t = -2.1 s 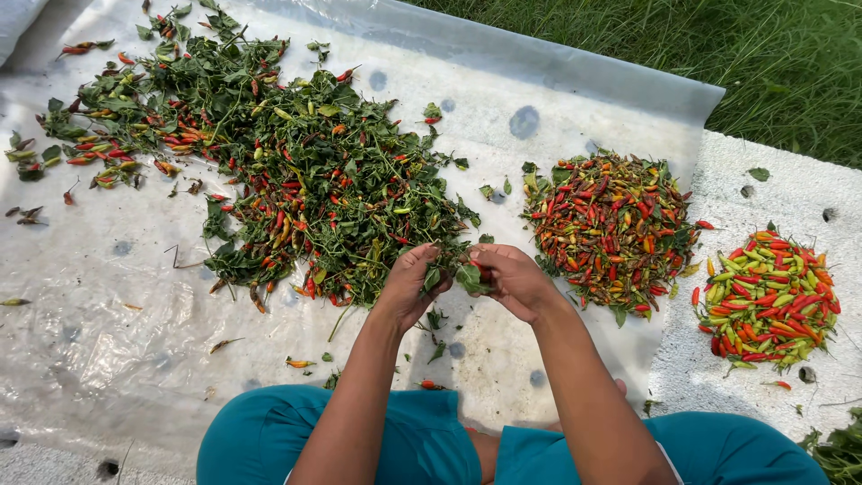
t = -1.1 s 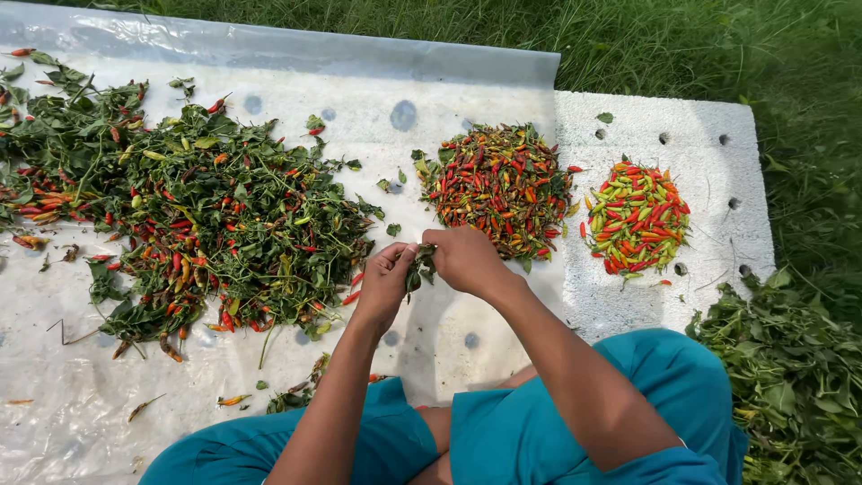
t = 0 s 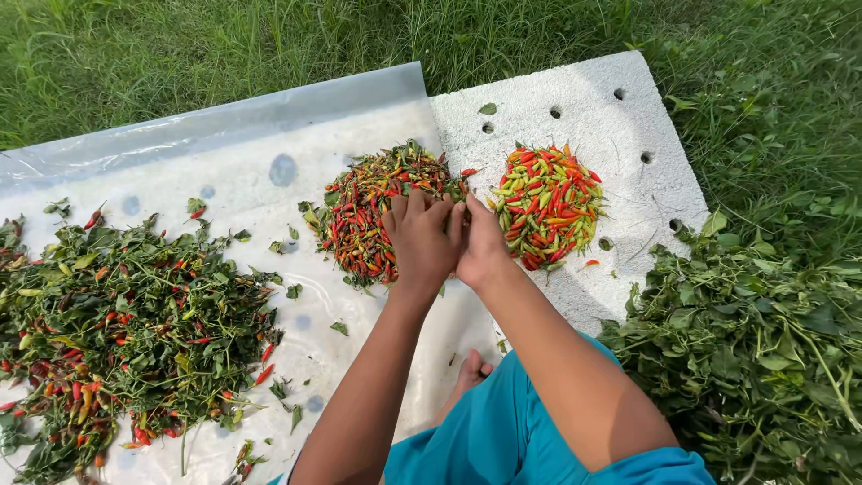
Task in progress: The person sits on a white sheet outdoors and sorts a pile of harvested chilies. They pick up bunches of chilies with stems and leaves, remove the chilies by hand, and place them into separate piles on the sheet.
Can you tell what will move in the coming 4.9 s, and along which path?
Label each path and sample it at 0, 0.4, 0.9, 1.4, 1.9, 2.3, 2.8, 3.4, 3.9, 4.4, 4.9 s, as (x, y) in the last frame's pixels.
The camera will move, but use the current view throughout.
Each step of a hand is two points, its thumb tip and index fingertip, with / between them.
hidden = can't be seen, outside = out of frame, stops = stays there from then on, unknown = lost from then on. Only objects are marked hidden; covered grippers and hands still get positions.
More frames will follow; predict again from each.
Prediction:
small leafy chili sprig: (437, 244) (487, 209) hidden hidden hidden hidden hidden hidden hidden hidden hidden
bunch of leafy stems with chilies: hidden hidden hidden hidden hidden hidden (148, 389) (188, 381) (208, 366) (222, 365) (175, 384)
handful of red and orange chilies: hidden hidden hidden hidden hidden hidden (130, 344) (226, 359) (246, 379) (252, 373) (258, 368)
left hand: (458, 201)/(451, 210) (369, 257)/(387, 273) (224, 324)/(227, 331) (146, 399)/(137, 410) (108, 435)/(106, 434) (77, 437)/(71, 452) (62, 376)/(114, 365) (171, 383)/(179, 375) (195, 367)/(197, 361) (206, 370)/(208, 360) (157, 374)/(162, 365)
right hand: (467, 192)/(445, 191) (501, 188)/(486, 187) (846, 318)/outside unknown

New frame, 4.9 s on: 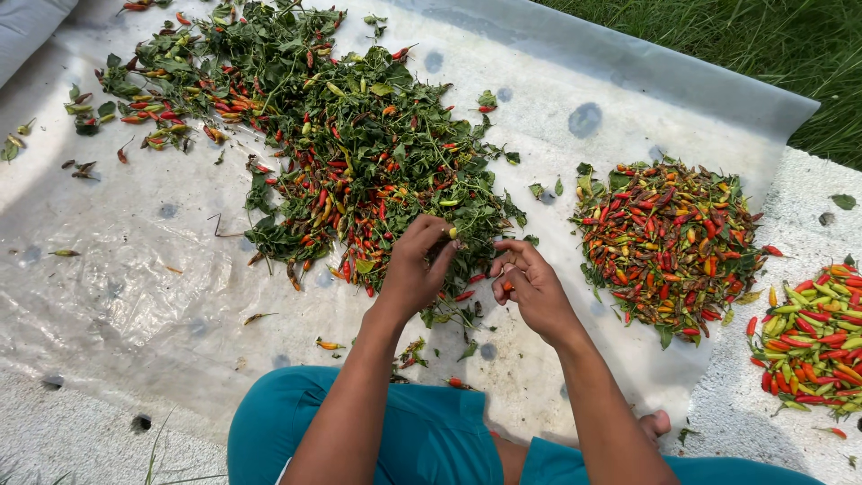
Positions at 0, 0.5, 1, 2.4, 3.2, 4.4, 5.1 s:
bunch of leafy stems with chilies: (458, 256) (480, 260) (482, 265) (415, 251) (422, 263) (464, 267) (470, 244)
handful of red and orange chilies: (508, 286) (516, 296) hidden (502, 285) hidden (518, 283) (549, 279)
left hand: (451, 237)/(457, 232) (478, 258)/(486, 250) (482, 260)/(491, 256) (375, 219)/(379, 220) (412, 227)/(421, 243) (453, 238)/(469, 251) (462, 230)/(475, 249)
right hand: (510, 269)/(492, 254) (495, 266)/(482, 277) (490, 275)/(484, 278) (498, 274)/(492, 274) (452, 304)/(453, 309) (494, 259)/(490, 264) (546, 256)/(537, 250)

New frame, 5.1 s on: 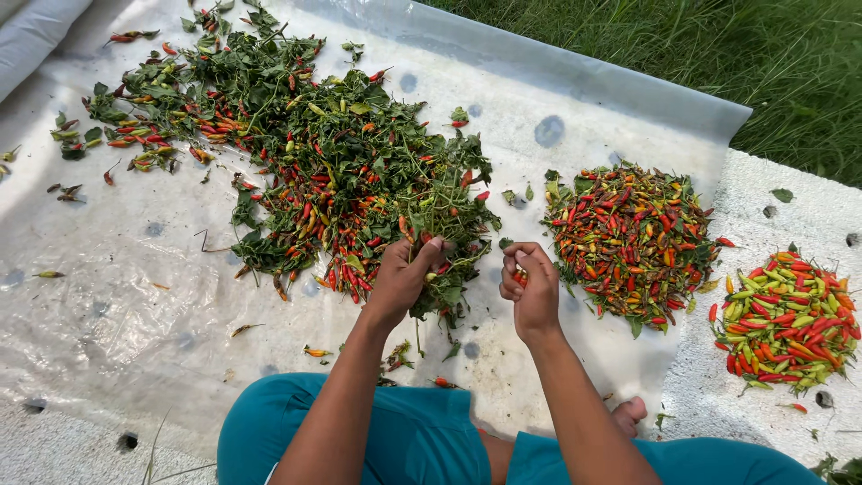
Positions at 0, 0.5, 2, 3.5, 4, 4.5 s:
bunch of leafy stems with chilies: (444, 249) (450, 258) (428, 253) (748, 316) (642, 279) (440, 289)
left hand: (435, 236)/(449, 254) (459, 257)/(450, 282) (422, 257)/(416, 278) (746, 304)/(722, 335) (620, 275)/(605, 305) (439, 273)/(444, 300)
right hand: (516, 258)/(508, 253) (512, 260)/(508, 251) (511, 257)/(496, 248) (836, 312)/(848, 293) (730, 279)/(709, 263) (551, 263)/(537, 251)

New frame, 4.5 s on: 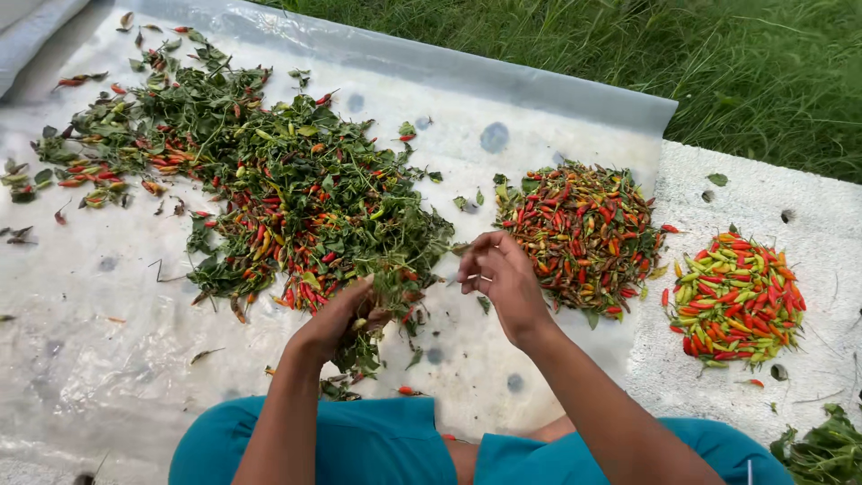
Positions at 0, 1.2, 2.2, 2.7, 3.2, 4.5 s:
bunch of leafy stems with chilies: (385, 294) (390, 288) (400, 299) stops
left hand: (382, 278)/(392, 305) (391, 283)/(384, 306) (409, 282)/(393, 311) (404, 276)/(388, 303) (413, 278)/(398, 308) (416, 274)/(404, 300)
right hand: (480, 257)/(467, 247) (471, 267)/(456, 278) (469, 290)/(454, 296) (465, 295)/(451, 300) (443, 277)/(422, 276) (436, 283)/(443, 295)

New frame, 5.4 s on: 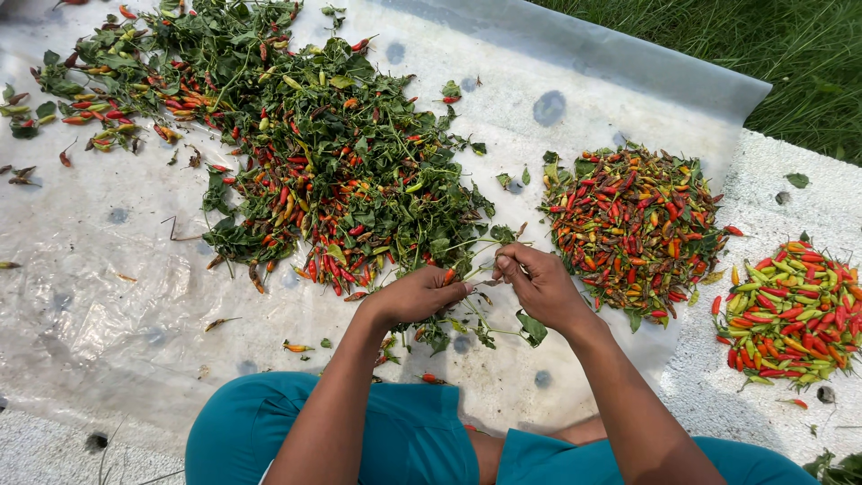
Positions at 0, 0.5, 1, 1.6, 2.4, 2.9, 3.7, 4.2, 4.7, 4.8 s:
bunch of leafy stems with chilies: (455, 299) (458, 303) (451, 299) (438, 258) (426, 253) (425, 254) (437, 266) (449, 251) stops
left hand: (468, 289)/(444, 311) (474, 299)/(445, 316) (461, 294)/(441, 309) (431, 244)/(418, 275) (410, 226)/(409, 259) (412, 223)/(416, 253) (438, 233)/(440, 265) (447, 247)/(440, 242) (459, 256)/(454, 262) (462, 257)/(455, 267)
right hand: (502, 253)/(491, 267) (503, 267)/(492, 279) (500, 279)/(490, 281) (503, 269)/(499, 276) (462, 297)/(455, 299) (518, 292)/(531, 300) (518, 273)/(513, 284) (518, 240)/(509, 256) (498, 256)/(497, 271) (498, 253)/(496, 271)

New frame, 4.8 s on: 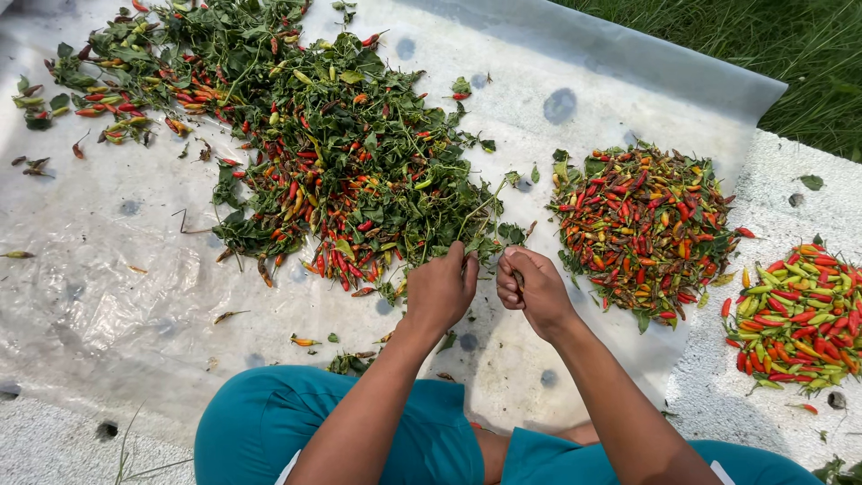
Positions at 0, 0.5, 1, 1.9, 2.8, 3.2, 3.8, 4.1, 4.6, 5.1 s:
bunch of leafy stems with chilies: (462, 248) (464, 251) (459, 253) (483, 267) (481, 252) (477, 245) (444, 253) (394, 237) (461, 320) (422, 264)
left hand: (470, 253)/(464, 264) (470, 256)/(464, 261) (477, 256)/(466, 249) (492, 270)/(500, 252) (484, 257)/(491, 251) (473, 245)/(480, 240) (431, 215)/(444, 214) (366, 194)/(373, 220) (492, 301)/(456, 327) (410, 211)/(431, 249)
right hand: (507, 250)/(505, 268) (512, 251)/(508, 260) (522, 238)/(516, 212) (494, 253)/(499, 255) (492, 258)/(507, 292) (505, 271)/(489, 265) (531, 234)/(515, 236) (539, 231)/(530, 233) (497, 244)/(471, 279) (487, 291)/(500, 299)

